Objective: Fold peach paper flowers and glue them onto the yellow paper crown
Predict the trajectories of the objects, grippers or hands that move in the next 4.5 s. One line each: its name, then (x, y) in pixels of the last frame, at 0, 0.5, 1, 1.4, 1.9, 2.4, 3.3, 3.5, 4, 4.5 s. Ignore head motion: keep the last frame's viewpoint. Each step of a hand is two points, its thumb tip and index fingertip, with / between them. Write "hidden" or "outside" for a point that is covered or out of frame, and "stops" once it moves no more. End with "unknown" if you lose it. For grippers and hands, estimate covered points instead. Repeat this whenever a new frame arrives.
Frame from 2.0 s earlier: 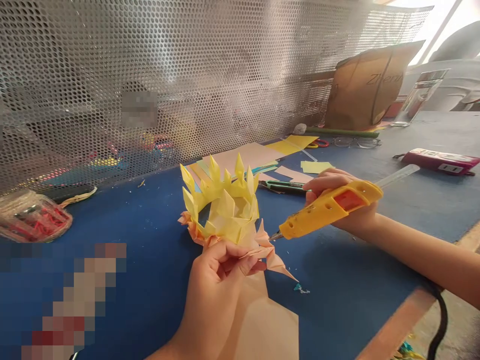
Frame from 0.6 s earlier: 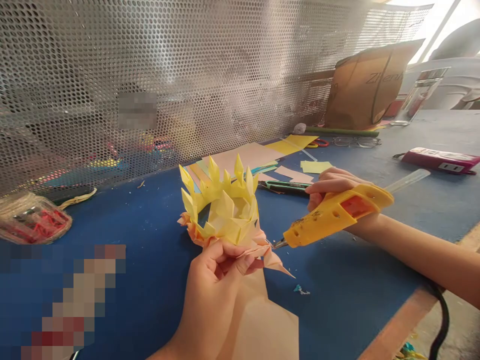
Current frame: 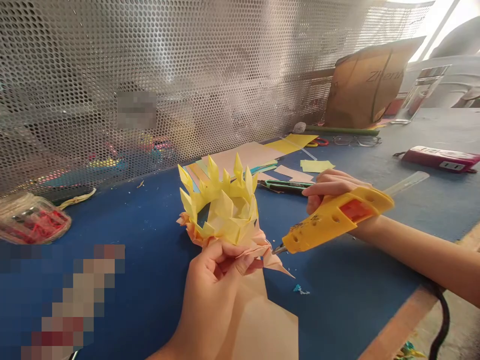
yellow hot glue gun: (337, 217) (341, 215) (342, 215) (341, 212) (334, 210) (322, 200) (327, 169) stops
peach paper flower: (263, 252) (262, 251) (262, 251) (262, 251) (265, 253) (264, 252) (258, 244) (258, 253) (266, 270) (279, 268)
left hand: (260, 243)/(253, 259) (259, 244)/(254, 259) (260, 243)/(252, 260) (263, 242)/(253, 258) (268, 248)/(253, 261) (261, 244)/(251, 258) (245, 236)/(245, 256) (248, 247)/(230, 283) (248, 263)/(229, 310) (250, 264)/(238, 310)
right hand: (300, 203)/(293, 189) (305, 203)/(298, 189) (310, 207)/(301, 193) (306, 200)/(300, 185) (300, 193)/(295, 179) (303, 182)/(299, 171) (308, 215)/(314, 221) (299, 357)/(264, 335) (268, 291)/(251, 285) (276, 278)/(272, 298)

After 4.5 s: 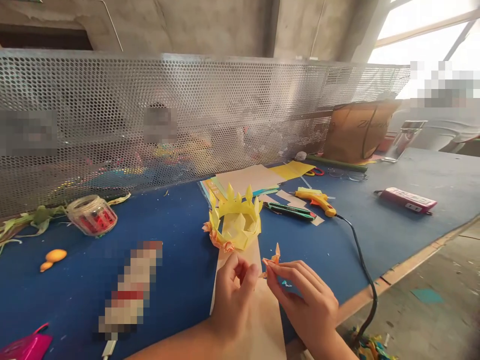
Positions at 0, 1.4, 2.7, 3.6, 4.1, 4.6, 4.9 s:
peach paper flower: (272, 262) (284, 270) (267, 251) (265, 251) (264, 251) (264, 251) (267, 246)
yellow paper crown: (234, 222) (237, 219) (246, 226) (245, 225) (246, 225) (245, 224) (250, 224)
left hand: (257, 257)/(248, 282) (211, 262)/(221, 234) (251, 290)/(262, 262) (263, 285)/(262, 261) (265, 289)/(264, 262) (265, 286)/(264, 261) (264, 271)/(267, 251)
right hand: (270, 267)/(267, 277) (289, 265)/(288, 276) (266, 244)/(272, 259) (265, 243)/(268, 253) (265, 241)/(267, 250) (265, 243)/(267, 250) (282, 240)/(288, 256)

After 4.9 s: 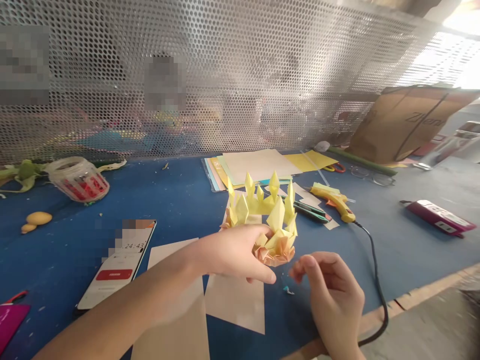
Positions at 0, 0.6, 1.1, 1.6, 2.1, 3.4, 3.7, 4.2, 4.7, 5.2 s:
peach paper flower: (279, 254) (295, 269) (304, 279) (299, 280) (294, 281) (290, 281) (292, 282) (300, 289) (302, 279) (311, 280)
yellow paper crown: (260, 222) (288, 236) (297, 241) (294, 239) (293, 240) (291, 243) (295, 244) (304, 249) (290, 245) (300, 242)
left hand: (274, 288)/(276, 258) (295, 309)/(297, 258) (314, 299)/(299, 280) (305, 287)/(291, 272) (297, 277)/(286, 268) (259, 199)/(266, 222) (279, 204)/(274, 224) (304, 291)/(278, 227) (299, 213)/(274, 181) (288, 209)/(273, 177)
right hand: (299, 251)/(301, 268) (296, 264)/(282, 250) (287, 271)/(282, 259) (278, 271)/(277, 260) (275, 277)/(277, 267) (280, 285)/(276, 253) (280, 278)/(273, 261) (281, 285)/(276, 269) (317, 268)/(303, 255) (328, 270)/(300, 252)

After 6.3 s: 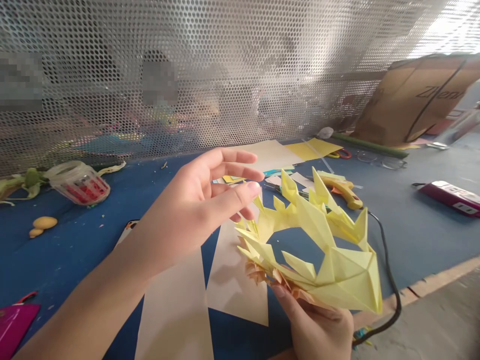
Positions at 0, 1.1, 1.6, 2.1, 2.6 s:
peach paper flower: (293, 287) (294, 276) (298, 267) (252, 190) hidden
yellow paper crown: (311, 246) (304, 239) (291, 231) (224, 175) (198, 182)
left hand: (268, 184)/(259, 165) (264, 183)/(258, 164) (262, 179)/(258, 159) (206, 195)/(214, 145) (201, 186)/(198, 176)
right hand: (266, 280)/(276, 275) (278, 278)/(284, 266) (296, 258)/(288, 243) (255, 166)/(241, 160) unknown

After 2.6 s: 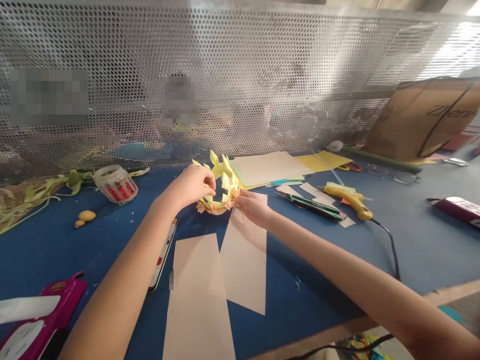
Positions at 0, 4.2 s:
peach paper sheet: (199, 298) (279, 265)
left hand: (221, 191)/(217, 182) (245, 314)/(249, 278)

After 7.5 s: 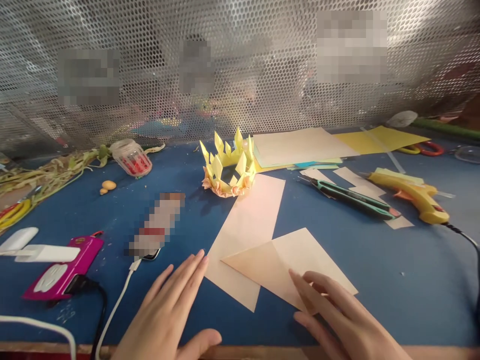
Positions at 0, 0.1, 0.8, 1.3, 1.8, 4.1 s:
peach paper sheet: (293, 268) (294, 269) (288, 257) (287, 274) (276, 274) (256, 238)
left hand: (215, 319)/(212, 259) (213, 310)/(217, 256) (244, 252)/(242, 261) (249, 234)/(257, 242) (249, 247)/(263, 248) (249, 252)/(258, 257)
right hand: (298, 309)/(276, 271) (294, 303)/(271, 265) (272, 280)/(273, 273) (268, 234)/(255, 202) (269, 253)/(256, 232) unknown

